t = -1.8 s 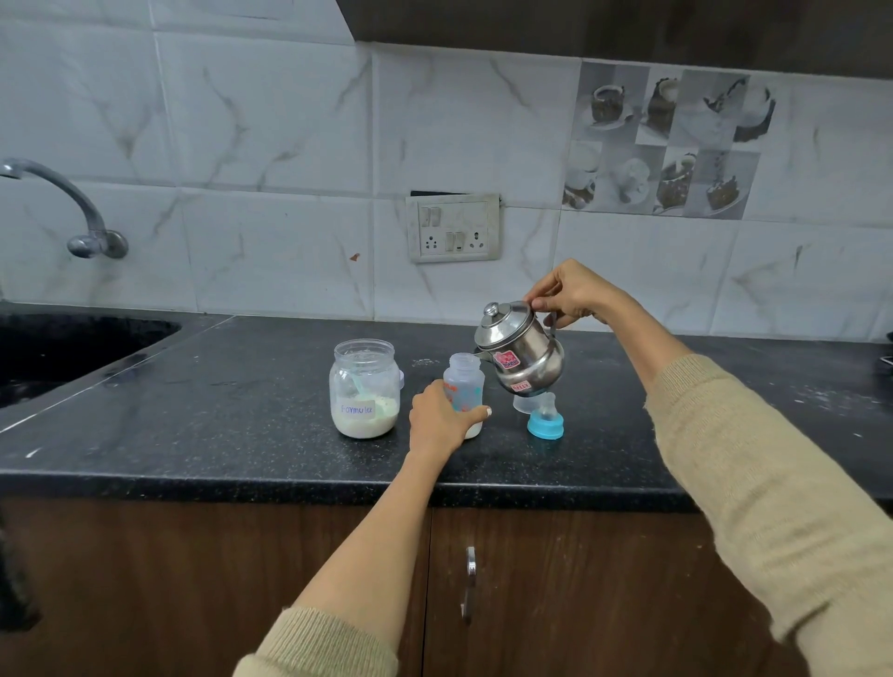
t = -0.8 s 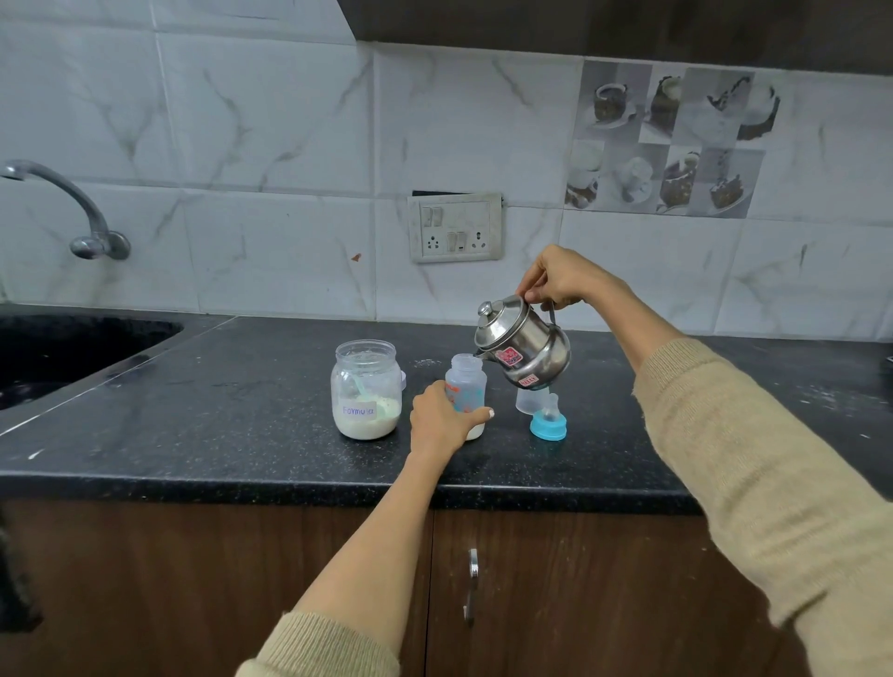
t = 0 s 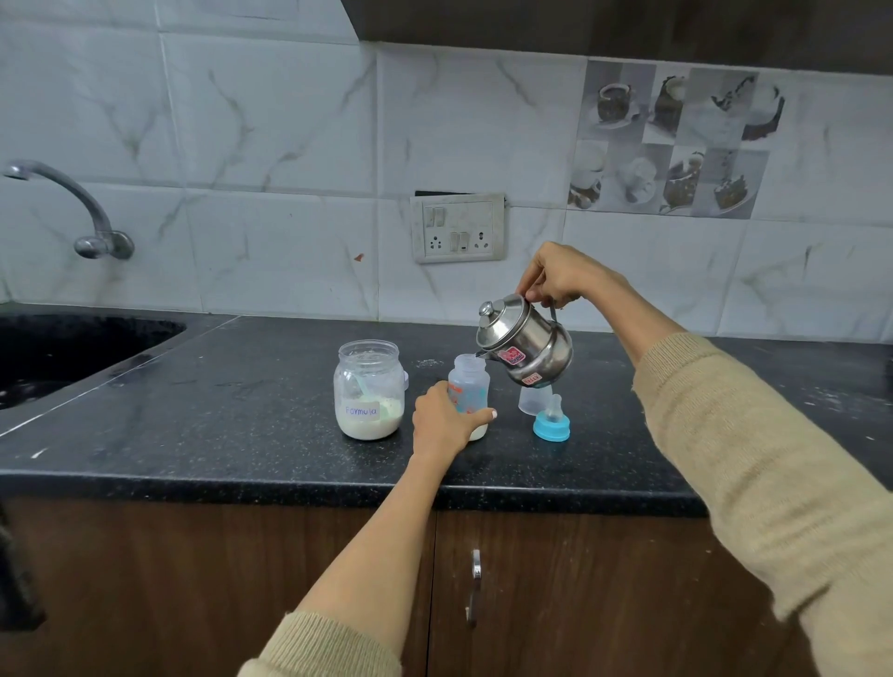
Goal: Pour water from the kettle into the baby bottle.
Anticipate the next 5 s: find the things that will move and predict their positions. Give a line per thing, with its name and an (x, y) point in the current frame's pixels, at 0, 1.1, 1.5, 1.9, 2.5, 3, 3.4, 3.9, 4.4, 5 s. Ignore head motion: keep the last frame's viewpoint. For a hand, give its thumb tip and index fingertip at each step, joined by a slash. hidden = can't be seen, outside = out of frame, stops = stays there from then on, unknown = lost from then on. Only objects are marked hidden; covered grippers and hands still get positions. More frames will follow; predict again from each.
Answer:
left hand: (496, 410)/(457, 392) (495, 417)/(455, 393) (493, 426)/(455, 395) stops

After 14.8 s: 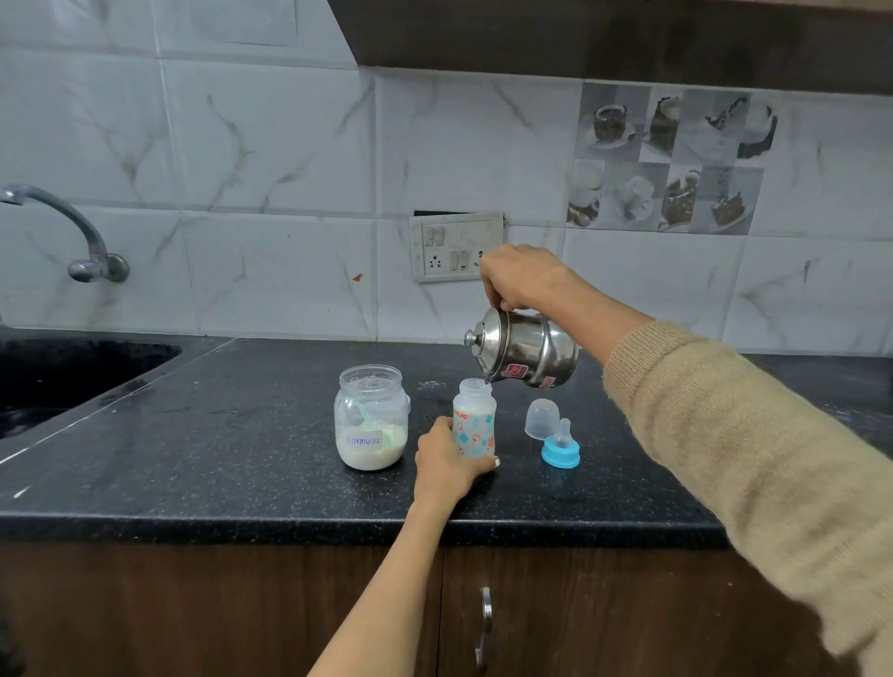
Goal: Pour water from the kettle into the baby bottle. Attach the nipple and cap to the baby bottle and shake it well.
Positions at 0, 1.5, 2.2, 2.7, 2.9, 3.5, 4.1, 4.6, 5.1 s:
small steel kettle with lid: (525, 348) (518, 346) (517, 346) (518, 348) (523, 352) (527, 359) (496, 365) (487, 374) (494, 386)
right hand: (514, 292)/(497, 295) (506, 286)/(490, 290) (504, 282)/(487, 289) (508, 291)/(492, 293) (519, 299)/(504, 301) (551, 319)/(540, 316) (526, 351)/(518, 346) (517, 364)/(509, 357) (542, 359)/(534, 352)

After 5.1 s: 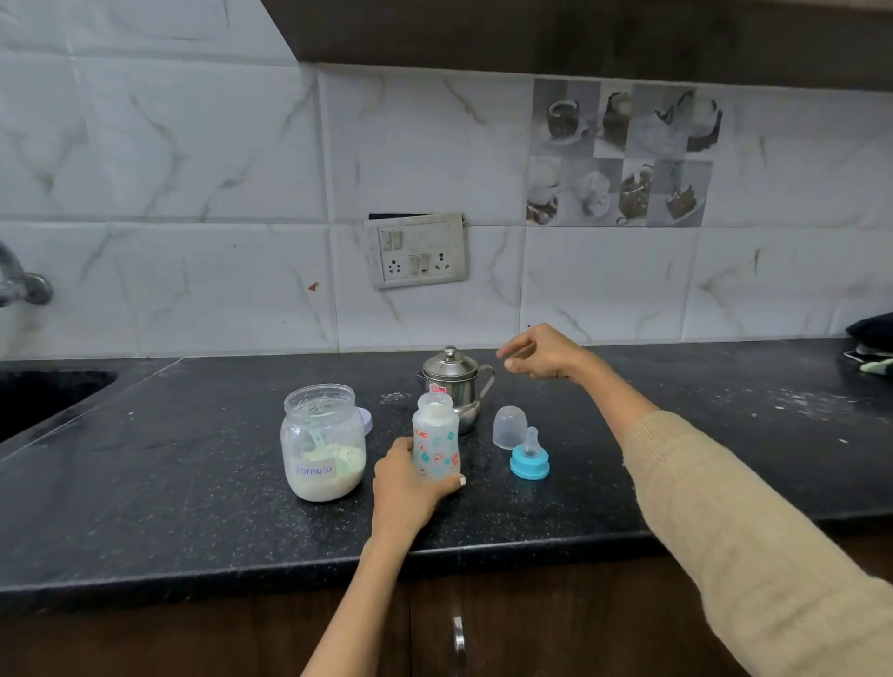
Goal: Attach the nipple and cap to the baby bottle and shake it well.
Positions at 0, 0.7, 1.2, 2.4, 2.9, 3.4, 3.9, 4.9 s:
bottle nipple with blue ring: (530, 458) (531, 458) (437, 386) (436, 398) (435, 395) (437, 396) (436, 402) (436, 404)
right hand: (506, 366)/(498, 358) (513, 462)/(526, 436) (424, 398)/(418, 378) (445, 409)/(417, 393) (435, 402)/(421, 389) (439, 408)/(419, 392) (419, 405)/(427, 394) (390, 401)/(447, 399)

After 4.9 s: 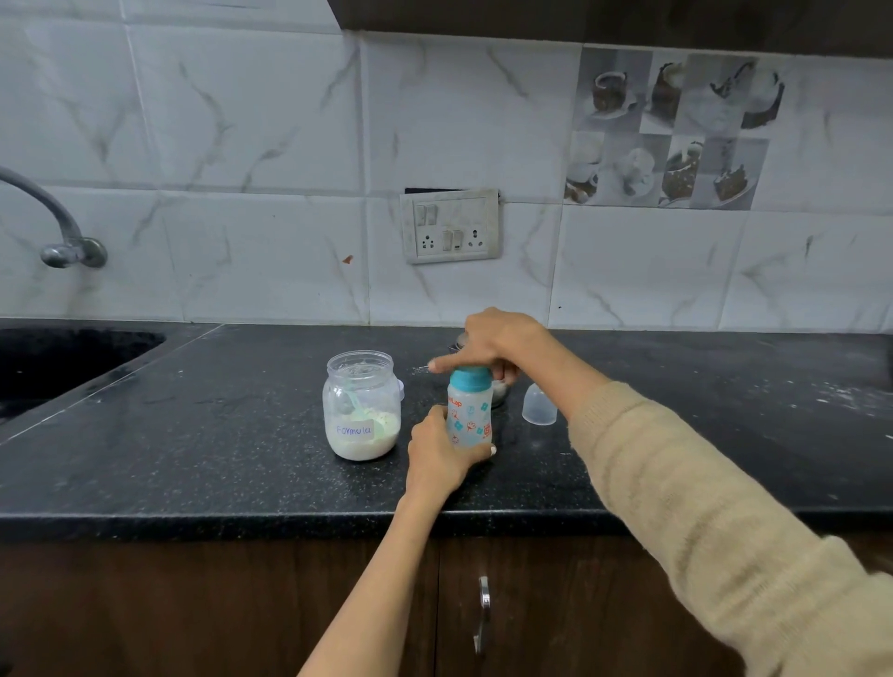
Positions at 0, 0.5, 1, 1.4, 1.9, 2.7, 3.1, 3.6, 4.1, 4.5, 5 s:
patterned baby bottle: (469, 413) (470, 413) (468, 412) (469, 412) (473, 414) (480, 416) (480, 415) (480, 416) (492, 396) (499, 404) (498, 416)
bottle nipple with blue ring: (472, 374) (473, 373) (471, 376) (470, 374) (475, 372) (482, 376) (483, 378) (482, 377) (491, 349) (496, 356) (503, 373)
clear plastic bottle cap: (539, 406) (539, 406) (539, 406) (540, 405) (542, 404) (483, 352) (483, 359) (482, 361) (492, 335) (495, 341) (505, 358)
left hand: (493, 446)/(453, 410) (495, 447)/(455, 410) (494, 441)/(454, 411) (493, 442)/(455, 413) (496, 444)/(457, 408) (501, 445)/(465, 406) (501, 444)/(467, 406) (505, 452)/(472, 414) (511, 460)/(454, 408) (510, 459)/(455, 409) (510, 461)/(461, 413)
right hand: (427, 368)/(481, 370) (438, 380)/(482, 369) (446, 377)/(481, 359) (433, 359)/(482, 365) (523, 414)/(536, 376) (468, 362)/(470, 327) (468, 376)/(470, 335) (451, 423)/(477, 334) (470, 395)/(488, 303) (480, 396)/(493, 311) (479, 419)/(501, 334)

